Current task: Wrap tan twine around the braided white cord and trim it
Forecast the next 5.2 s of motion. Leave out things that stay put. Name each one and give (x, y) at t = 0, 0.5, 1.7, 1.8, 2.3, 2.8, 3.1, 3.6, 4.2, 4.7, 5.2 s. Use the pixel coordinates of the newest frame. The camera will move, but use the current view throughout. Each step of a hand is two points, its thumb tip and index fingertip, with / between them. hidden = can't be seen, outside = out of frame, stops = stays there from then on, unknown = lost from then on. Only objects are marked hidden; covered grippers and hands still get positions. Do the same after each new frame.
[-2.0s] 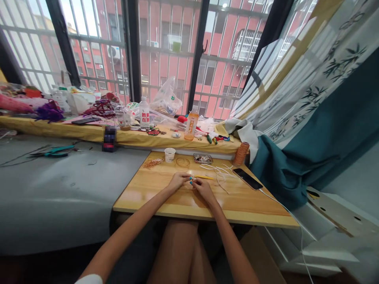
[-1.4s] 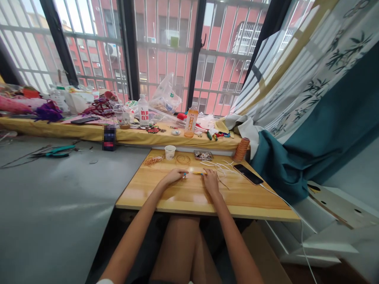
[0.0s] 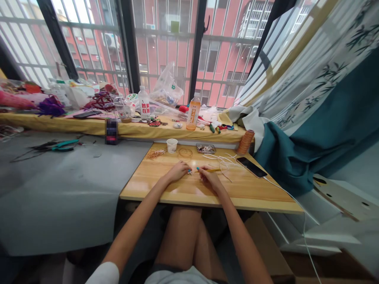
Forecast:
yellow craft knife: (212, 170) (210, 172) (207, 176) (205, 176) (210, 173) (212, 174) (211, 173) (210, 175) (206, 178) (205, 178) (216, 175)
left hand: (189, 170)/(192, 171) (189, 173)/(194, 174) (191, 174)/(193, 175) (191, 174)/(193, 176) (189, 169)/(194, 167) (190, 170)/(190, 170) (190, 165)/(191, 162) (192, 165)/(195, 163) (191, 168)/(193, 172) (191, 168)/(194, 171) (188, 167)/(194, 164)
right hand: (199, 169)/(199, 172) (197, 170)/(196, 172) (197, 172)/(195, 174) (196, 172)/(194, 174) (199, 170)/(197, 169) (199, 168)/(199, 169) (200, 169)/(199, 166) (201, 169)/(199, 168) (199, 172)/(195, 171) (198, 172)/(195, 172) (210, 167)/(208, 165)

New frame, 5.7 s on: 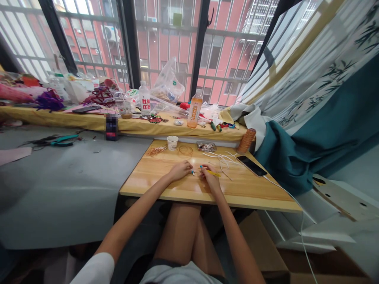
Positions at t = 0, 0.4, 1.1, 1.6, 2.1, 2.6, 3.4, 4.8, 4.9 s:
right hand: (202, 167)/(200, 167) (199, 171)/(196, 170) stops

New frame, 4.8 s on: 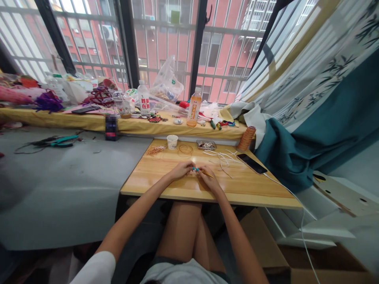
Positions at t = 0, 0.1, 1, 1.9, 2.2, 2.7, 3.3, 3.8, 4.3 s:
yellow craft knife: (205, 174) (207, 174) (213, 171) (209, 173) (213, 173) (213, 173) (211, 175) (209, 177) (216, 175)
right hand: (198, 170)/(196, 172) (199, 169)/(196, 171) (203, 167)/(203, 165) (199, 171)/(199, 170) (199, 170)/(198, 172) (200, 171)/(200, 173) (199, 172)/(199, 174) (198, 172)/(197, 175) (201, 170)/(202, 172)

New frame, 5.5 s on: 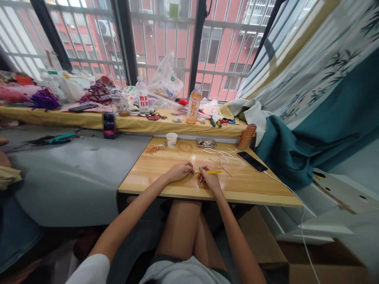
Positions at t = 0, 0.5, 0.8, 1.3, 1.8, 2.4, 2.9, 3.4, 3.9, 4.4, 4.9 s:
yellow craft knife: (213, 171) (211, 174) (207, 177) (213, 179) hidden hidden (181, 171) stops
short white braided cord: (225, 169) (225, 169) (225, 169) (225, 169) (225, 169) (219, 161) (215, 155) (207, 156) (191, 151) (190, 153) (192, 154)
small twine-wrapped cord piece: (195, 172) (195, 172) (194, 168) (196, 165) (208, 137) hidden hidden hidden hidden hidden hidden
left hand: (190, 171)/(194, 175) (191, 172)/(195, 173) (192, 172)/(196, 171) (185, 161)/(190, 159) (184, 162)/(187, 160) (182, 160)/(185, 159) (182, 162)/(187, 161) (186, 161)/(189, 160) (188, 150)/(190, 152) (191, 151)/(191, 157) (184, 143)/(186, 150)
right hand: (200, 168)/(201, 170) (199, 170)/(199, 173) (197, 171)/(197, 175) (203, 169)/(202, 173) (213, 136)/(213, 138) (208, 155)/(205, 147) (224, 154)/(221, 152) (215, 152)/(208, 147) (193, 162)/(189, 162) (195, 158)/(191, 159) (218, 150)/(217, 150)

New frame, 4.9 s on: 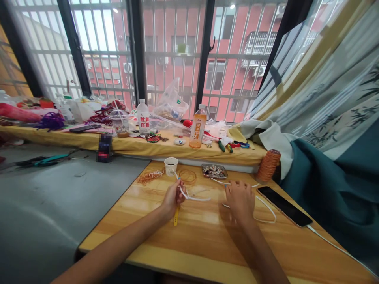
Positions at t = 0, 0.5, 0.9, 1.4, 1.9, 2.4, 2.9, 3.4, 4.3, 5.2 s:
short white braided cord: (189, 197) (194, 190) (205, 192) (213, 209) (197, 186) (199, 193) (200, 196) (202, 196) (204, 191) (199, 197)
long white braided cord: (220, 181) (233, 185) (233, 186) (241, 183) (235, 187) stops
left hand: (182, 175)/(184, 185) (188, 182)/(188, 184) (199, 193)/(201, 191) (203, 207)/(204, 213) (195, 188)/(197, 192) (202, 203)/(204, 198) (197, 188)/(201, 195) (204, 207)/(208, 211) (199, 202)/(203, 201) (196, 207)/(205, 204)
right hand: (229, 186)/(228, 184) (201, 192)/(198, 196) (213, 184)/(208, 187) (263, 179)/(260, 179) (221, 180)/(218, 173) (208, 186)/(204, 190) (208, 186)/(203, 188) (211, 184)/(208, 187) (209, 185)/(208, 181) (201, 191)/(195, 191)

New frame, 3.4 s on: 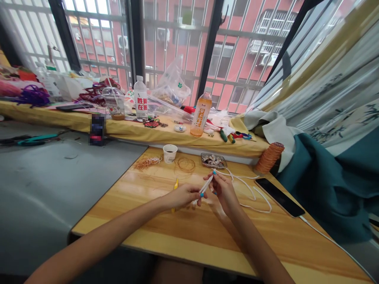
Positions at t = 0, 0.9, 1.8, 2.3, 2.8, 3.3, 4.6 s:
short white braided cord: (206, 185) (209, 181) (204, 187) (203, 194) (199, 188) (197, 191) (186, 175)
left hand: (204, 196)/(208, 200) (200, 191)/(204, 189) (197, 195)/(206, 193) (200, 189)/(203, 190) (200, 188)/(199, 179) (198, 181)/(196, 182) (186, 170)/(185, 170)
right hand: (214, 174)/(210, 176) (212, 174)/(210, 170) (203, 180)/(196, 179) (203, 180)/(199, 180) (199, 185)/(199, 191) (197, 185)/(195, 196) (269, 179)/(281, 174)

